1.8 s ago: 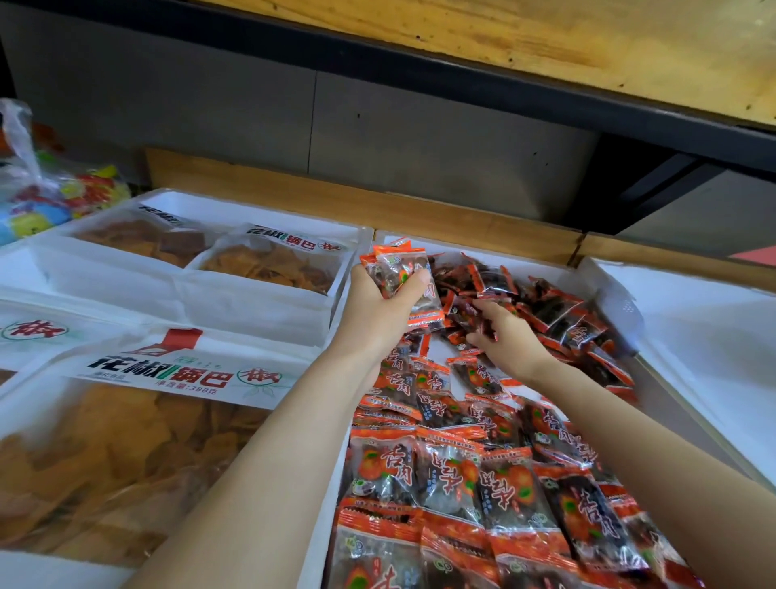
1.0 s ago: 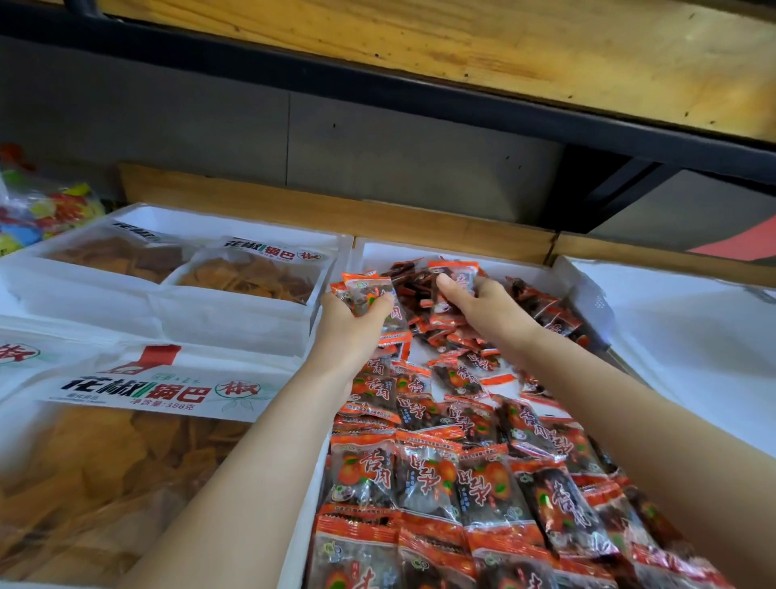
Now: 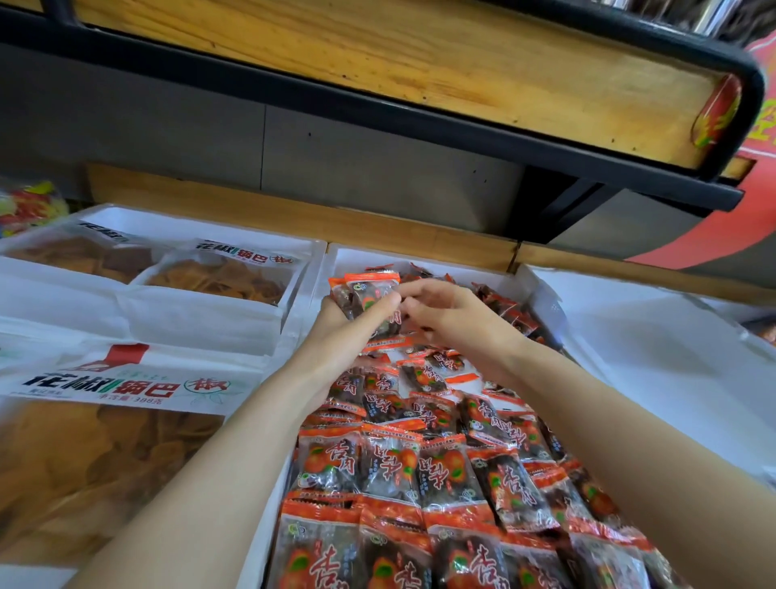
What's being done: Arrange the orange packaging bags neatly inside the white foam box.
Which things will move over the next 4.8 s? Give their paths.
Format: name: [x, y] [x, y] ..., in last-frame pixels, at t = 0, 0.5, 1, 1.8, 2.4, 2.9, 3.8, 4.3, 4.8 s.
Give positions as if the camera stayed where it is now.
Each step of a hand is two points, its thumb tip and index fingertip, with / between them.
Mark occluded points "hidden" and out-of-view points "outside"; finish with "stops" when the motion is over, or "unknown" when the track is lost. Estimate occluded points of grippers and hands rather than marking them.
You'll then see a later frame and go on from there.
bunch of orange snack packets: [364, 305] [356, 301] [361, 309] [394, 326] [383, 309] [388, 319] [380, 315] stops
orange-edged apricot snack packet: [426, 378] [422, 376] [429, 378] [415, 325] [468, 343] [458, 371] [455, 385] stops
orange-edged apricot snack packet: hidden hidden hidden hidden hidden hidden [446, 319] [439, 295] [400, 312]
left hand: [403, 286]/[386, 284] [383, 281]/[358, 284] [393, 293]/[365, 299] [433, 293]/[435, 317] [393, 285]/[388, 287] [401, 296]/[391, 301] [391, 292]/[380, 297] [386, 294]/[372, 298] [413, 280]/[375, 292]
right hand: [404, 297]/[388, 295] [416, 371]/[417, 356] [410, 389]/[408, 369] [425, 318]/[415, 330] [474, 339]/[487, 345] [461, 369]/[471, 376] [433, 333]/[461, 307] [444, 295]/[438, 300] [412, 310]/[407, 328]

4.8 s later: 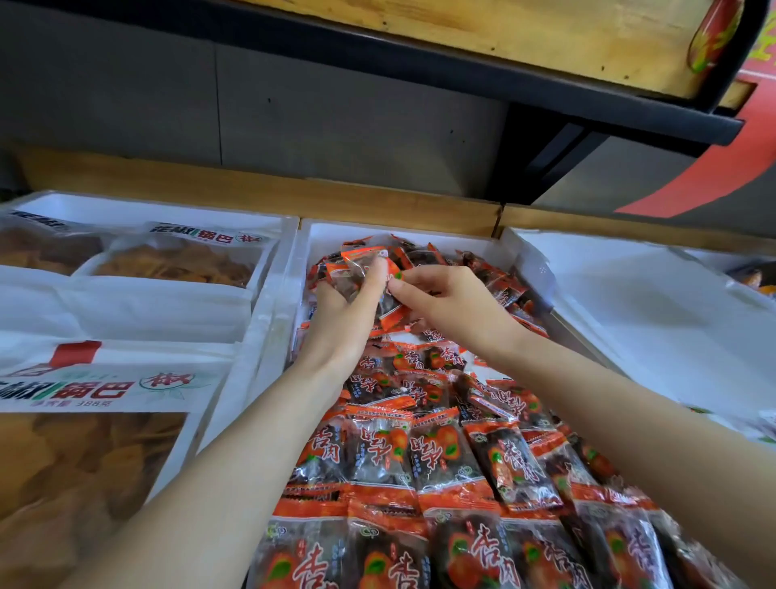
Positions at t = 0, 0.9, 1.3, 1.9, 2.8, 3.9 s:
bunch of orange snack packets: [356, 289] [359, 283] [349, 299] [395, 294] [391, 297] [372, 286]
orange-edged apricot snack packet: hidden [438, 301] [392, 266] [422, 295] [410, 300] hidden
orange-edged apricot snack packet: hidden hidden hidden hidden [517, 286] [398, 296]
left hand: [387, 243]/[350, 264] [393, 265]/[363, 265] [386, 269]/[375, 280] [439, 291]/[427, 284] [420, 285]/[385, 277] [404, 281]/[377, 276]
right hand: [390, 278]/[387, 299] [433, 301]/[436, 293] [397, 287]/[388, 261] [417, 348]/[424, 287] [507, 287]/[515, 302] [419, 323]/[430, 249]

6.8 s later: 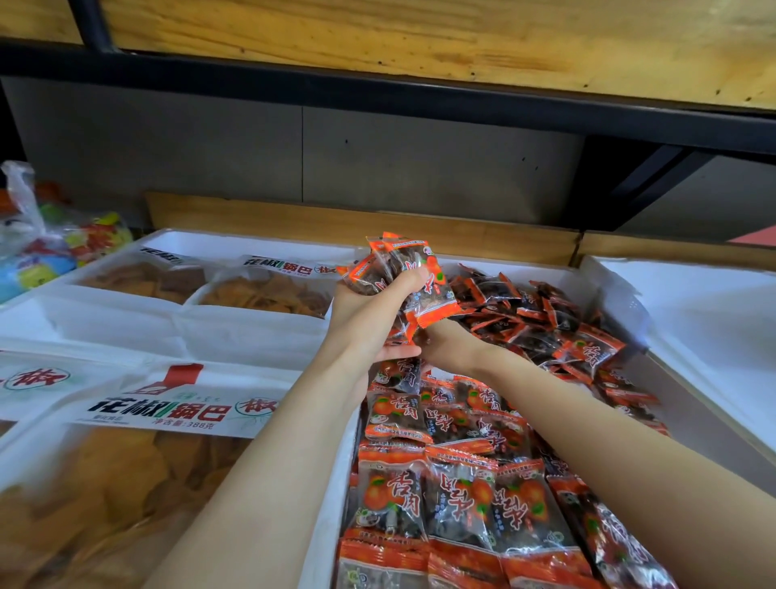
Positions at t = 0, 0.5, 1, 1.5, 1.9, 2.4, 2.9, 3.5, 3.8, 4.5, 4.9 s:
bunch of orange snack packets: hidden hidden [397, 293] [409, 292] [397, 290] [392, 285] [399, 292] [431, 322] [410, 315] [417, 315] [433, 330]
orange-edged apricot snack packet: hidden hidden [420, 293] [468, 296] [457, 366] [450, 373] [434, 384] [485, 397] [485, 397] hidden hidden
orange-edged apricot snack packet: hidden hidden hidden [432, 284] [416, 284] [409, 282] [415, 288] [466, 319] [519, 321] [481, 390] [526, 398]
orange-edged apricot snack packet: hidden hidden hidden hidden hidden hidden hidden hidden [420, 316] [428, 316] [444, 333]

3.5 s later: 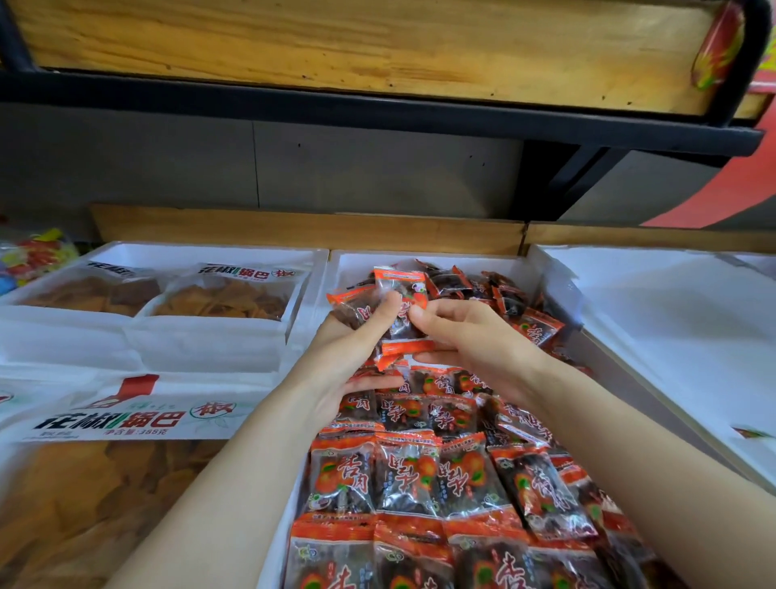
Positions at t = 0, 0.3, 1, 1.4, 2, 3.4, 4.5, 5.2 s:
bunch of orange snack packets: [376, 316] [357, 310] [365, 310] [379, 323] [382, 321] [402, 330] [408, 344] [403, 328]
orange-edged apricot snack packet: [403, 310] [460, 310] [436, 376] [473, 380] [473, 380] hidden hidden hidden
orange-edged apricot snack packet: hidden [367, 310] [375, 310] [391, 325] [480, 311] [553, 372] hidden hidden
orange-edged apricot snack packet: hidden hidden hidden hidden hidden hidden [474, 296] [412, 330]
left hand: [403, 283]/[400, 290] [385, 278]/[370, 277] [394, 276]/[375, 276] [413, 291]/[399, 293] [422, 307]/[400, 298] [444, 325]/[420, 308] [428, 304]/[417, 317] [435, 311]/[413, 300]
right hand: [407, 306]/[403, 327] [454, 312]/[454, 313] [423, 371]/[427, 369] [426, 301]/[410, 312] [488, 317]/[491, 331] [537, 383]/[554, 374] [497, 280]/[505, 288] [552, 371]/[559, 369]

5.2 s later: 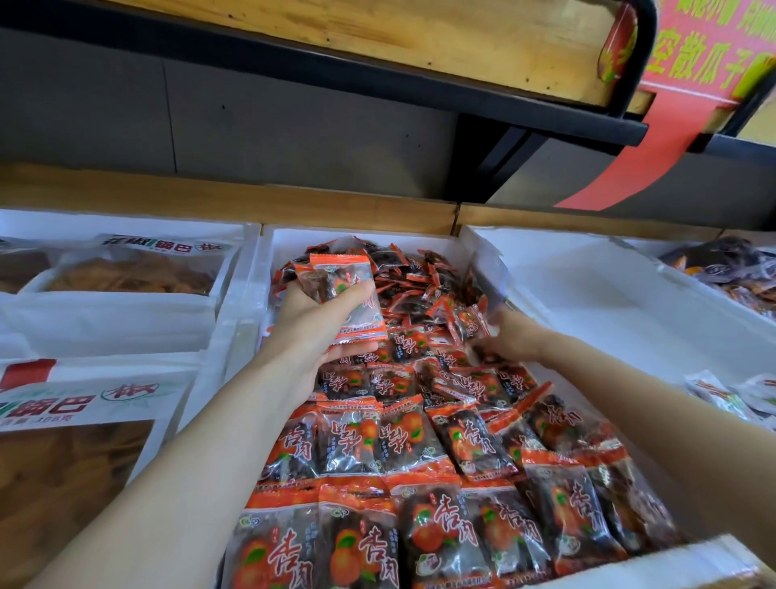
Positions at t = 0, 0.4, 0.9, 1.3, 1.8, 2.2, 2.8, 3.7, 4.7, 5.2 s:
bunch of orange snack packets: [342, 298] [347, 298] [343, 297] [339, 302] [342, 305] [345, 306] [336, 293] [334, 297] [333, 301] [325, 303]
orange-edged apricot snack packet: [352, 299] [356, 300] [353, 298] [348, 303] [352, 306] [354, 307] [347, 290] [478, 337] [480, 343] [480, 343]
orange-edged apricot snack packet: [468, 322] [466, 321] [466, 307] [486, 263] [456, 346] [454, 349] stops
orange-edged apricot snack packet: hidden hidden hidden hidden hidden hidden hidden hidden [452, 291] [381, 274]
left hand: [374, 279]/[351, 270] [375, 282]/[353, 273] [373, 279]/[349, 270] [369, 283]/[350, 273] [372, 288]/[356, 280] [376, 289]/[355, 278] [373, 265]/[367, 271] [366, 272]/[355, 272] [363, 280]/[354, 279] [357, 247]/[316, 267]
right hand: [480, 337]/[486, 336] [477, 343]/[478, 332] [455, 330]/[485, 292] [487, 254]/[494, 247] [442, 330]/[448, 335] [441, 350]/[442, 340] [349, 300]/[355, 287] [487, 339]/[497, 340] [460, 287]/[459, 286] [382, 272]/[385, 280]

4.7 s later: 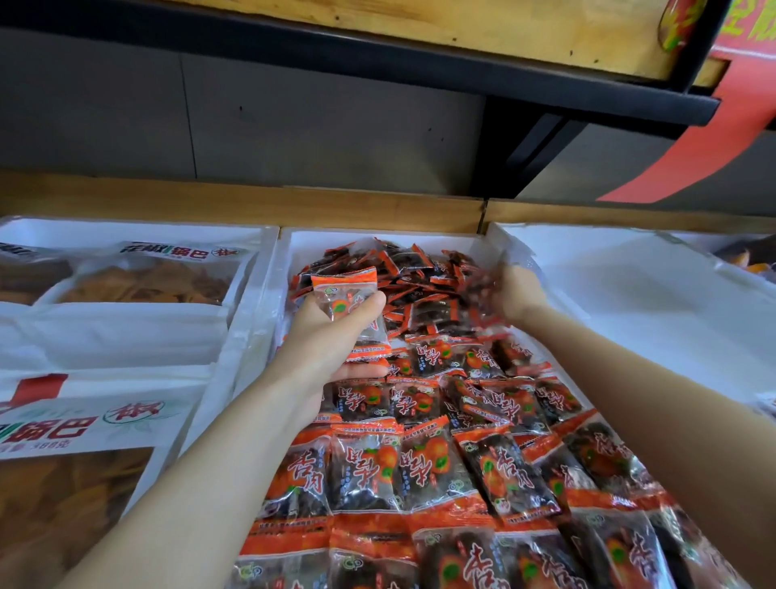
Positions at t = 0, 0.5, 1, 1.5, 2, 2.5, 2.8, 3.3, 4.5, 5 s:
bunch of orange snack packets: [350, 312] [342, 314] [337, 297] [326, 295] [308, 290] [314, 291] [330, 306] [349, 311] [264, 227] [281, 259]
orange-edged apricot snack packet: [480, 295] [403, 281] [348, 300] [339, 296] [320, 292] [326, 293] [343, 307] [357, 305] [311, 330] [313, 334]
orange-edged apricot snack packet: hidden hidden hidden [421, 292] [404, 338] [399, 342] [396, 355] hidden hidden hidden
left hand: [383, 288]/[373, 287] [375, 254]/[333, 273] [382, 274]/[313, 257] [353, 272]/[296, 262] [336, 273]/[287, 265] [344, 272]/[287, 264] [363, 286]/[302, 275] [392, 287]/[366, 289] [310, 222]/[260, 204] [322, 244]/[289, 236]
right hand: [490, 290]/[488, 289] [404, 279]/[407, 288] [420, 280]/[408, 259] [423, 294]/[426, 279] [405, 348]/[410, 318] [387, 342]/[400, 313] [392, 354]/[390, 324] [376, 307]/[379, 306] [309, 331]/[327, 335] [327, 296]/[337, 264]

